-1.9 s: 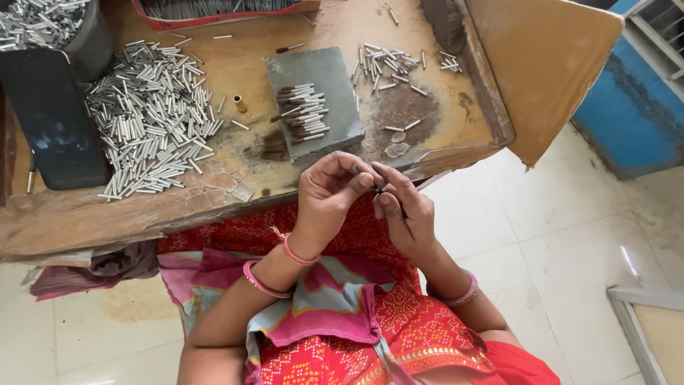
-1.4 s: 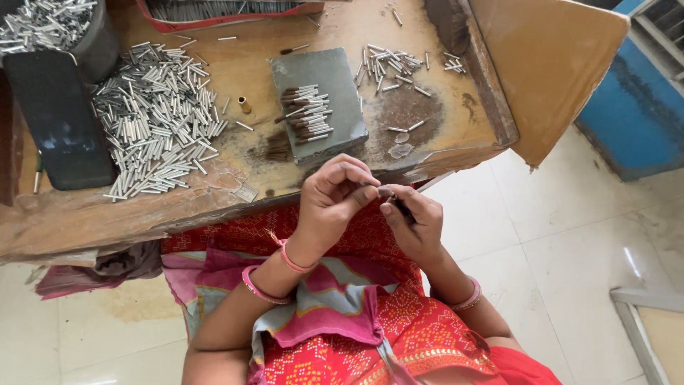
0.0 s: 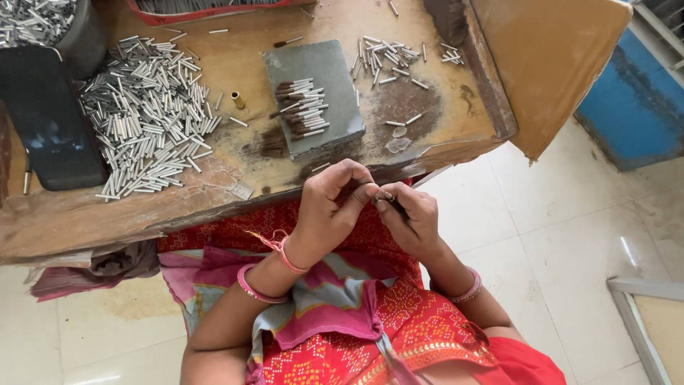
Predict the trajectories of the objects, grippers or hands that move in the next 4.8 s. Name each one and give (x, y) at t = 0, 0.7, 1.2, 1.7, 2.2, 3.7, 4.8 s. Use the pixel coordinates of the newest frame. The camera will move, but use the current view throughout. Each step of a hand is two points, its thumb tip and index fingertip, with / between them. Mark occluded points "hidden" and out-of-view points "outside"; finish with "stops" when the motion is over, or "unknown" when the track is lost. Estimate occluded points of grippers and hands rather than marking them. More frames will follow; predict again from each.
dark brown bristle bundle: (399, 207) (409, 195) (389, 209) (300, 70) (337, 168) (411, 180) (394, 195)
small silver ferrule: (379, 194) (372, 181) (366, 195) (271, 65) hidden hidden hidden
small silver ferrule: (414, 119) (414, 119) (414, 119) (414, 119) (414, 119) (388, 175) (380, 185)
left hand: (372, 188)/(366, 185) (368, 190)/(365, 187) (363, 202)/(360, 193) (280, 167)/(268, 148) (281, 152)/(276, 143) (381, 170)/(379, 170) (372, 178)/(368, 173)
right hand: (381, 199)/(379, 196) (382, 186)/(387, 179) (369, 205)/(371, 196) (305, 86)/(295, 63) (341, 172)/(339, 161) (389, 177)/(391, 171) (389, 189)/(383, 160)

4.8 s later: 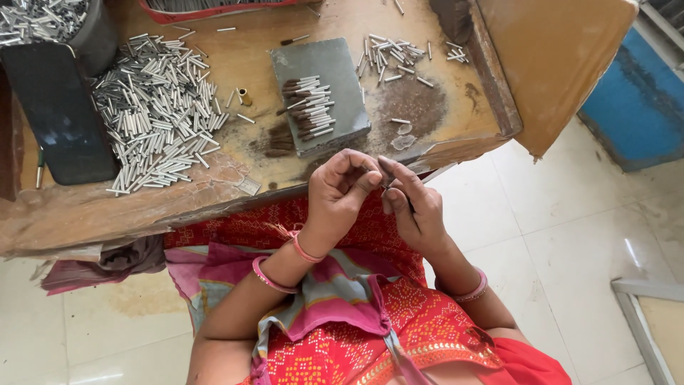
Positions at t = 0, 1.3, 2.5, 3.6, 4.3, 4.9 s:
dark brown bristle bundle: (398, 192) (407, 215) (405, 130) (390, 186) (407, 206) (406, 211)
small silver ferrule: (384, 182) (385, 199) (325, 115) hidden hidden hidden
small silver ferrule: (400, 121) (400, 121) (389, 116) (379, 176) (385, 195) (385, 201)
left hand: (376, 175)/(372, 171) (379, 192)/(378, 187) (329, 122)/(320, 105) (372, 170)/(368, 163) (374, 190)/(377, 188) (379, 201)/(375, 195)
right hand: (392, 187)/(386, 157) (382, 209)/(390, 203) (403, 129)/(413, 127) (386, 181)/(382, 151) (387, 197)/(393, 194) (385, 204)/(388, 199)

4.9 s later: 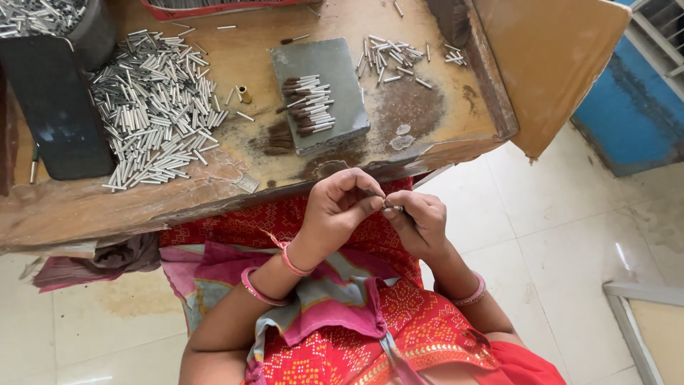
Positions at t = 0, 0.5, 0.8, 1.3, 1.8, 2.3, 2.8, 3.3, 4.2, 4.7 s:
dark brown bristle bundle: (405, 214) (408, 215) (405, 215) (442, 92) (431, 98) (412, 166) (389, 181) (387, 193) (403, 214) (404, 217)
small silver ferrule: (386, 203) (387, 203) (390, 207) (337, 132) (329, 117) hidden hidden hidden hidden hidden
small silver ferrule: (423, 82) (423, 82) (423, 82) (424, 82) (411, 94) (394, 126) (372, 168) (375, 183) (376, 201) (377, 206)
left hand: (379, 203)/(376, 197) (380, 196)/(373, 191) (383, 204)/(375, 194) (343, 134)/(336, 129) (335, 121)/(325, 97) (375, 199)/(375, 181) (359, 165)/(367, 158) (368, 177)/(366, 172) (367, 196)/(368, 196) (373, 207)/(370, 201)
right hand: (385, 207)/(388, 201) (389, 205)/(391, 201) (387, 204)/(389, 199) (435, 94)/(445, 79) (423, 97)/(432, 91) (391, 170)/(394, 165) (395, 182)/(385, 166) (384, 190)/(381, 162) (386, 203)/(390, 199) (386, 206)/(387, 202)

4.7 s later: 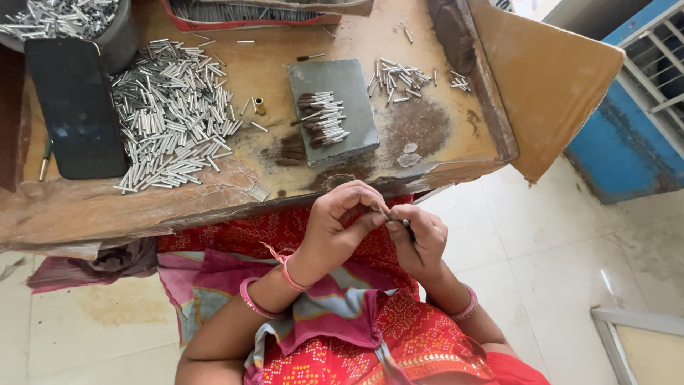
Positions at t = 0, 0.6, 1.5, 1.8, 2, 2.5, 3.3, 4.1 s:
small silver ferrule: (389, 217) (376, 210) (399, 213) (399, 212) (400, 212) (406, 210) (421, 206) (402, 217)
left hand: (382, 218)/(379, 212) (366, 204)/(365, 201) (385, 212)/(384, 209) (386, 213)/(384, 213) (386, 214)/(382, 215) (388, 213)/(385, 214) (401, 216)/(398, 212) (388, 214)/(386, 211)
right hand: (392, 218)/(394, 214) (389, 230)/(390, 228) (394, 222)/(399, 219) (393, 222)/(396, 220) (392, 224)/(394, 220) (392, 223)/(394, 221) (399, 223)/(402, 215) (395, 227)/(396, 222)

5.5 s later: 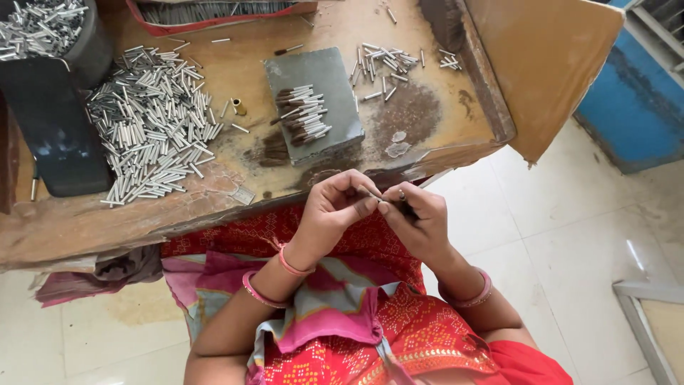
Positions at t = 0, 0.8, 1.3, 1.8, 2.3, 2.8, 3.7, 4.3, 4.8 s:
dark brown bristle bundle: (405, 207) (412, 208) (417, 204) (409, 208) (410, 215) (404, 211) (376, 214) (397, 225) (393, 225)
small silver ferrule: (377, 198) (385, 203) (391, 199) (389, 201) hidden hidden (363, 206) (371, 213) (370, 215)
left hand: (374, 202)/(373, 195) (370, 192)/(374, 183) (375, 200)/(387, 181) (384, 216)/(389, 198) (346, 201)/(347, 195) (333, 186)/(334, 182) (356, 199)/(352, 198) (362, 211)/(364, 206) (368, 217)/(364, 213)
right hand: (384, 201)/(388, 202) (394, 204)/(390, 212) (403, 205)/(394, 209) (395, 205)/(387, 211) (389, 207)/(386, 209) (388, 209)/(384, 195) (370, 212)/(365, 185) (373, 216)/(380, 212) (370, 216)/(379, 213)

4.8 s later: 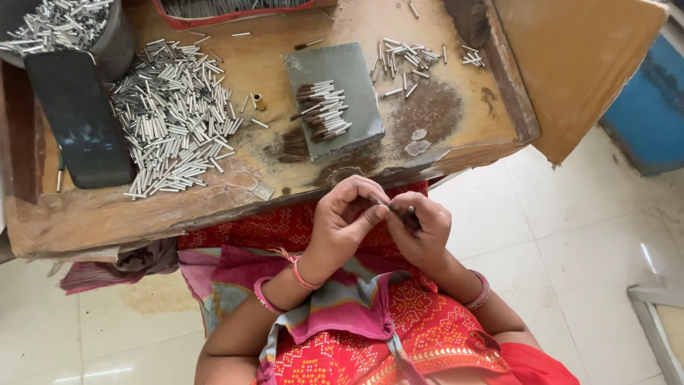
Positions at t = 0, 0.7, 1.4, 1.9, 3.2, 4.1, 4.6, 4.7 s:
dark brown bristle bundle: (409, 218) (412, 218) (412, 216) (416, 220) (416, 228) (416, 236) stops
small silver ferrule: (388, 207) (386, 208) (387, 206) (390, 208) (394, 215) (394, 224) stops
right hand: (387, 208)/(396, 206) (392, 208)/(392, 208) (391, 209)/(395, 205) (395, 212)/(397, 211) (395, 219)/(396, 216) (398, 227)/(403, 227) stops

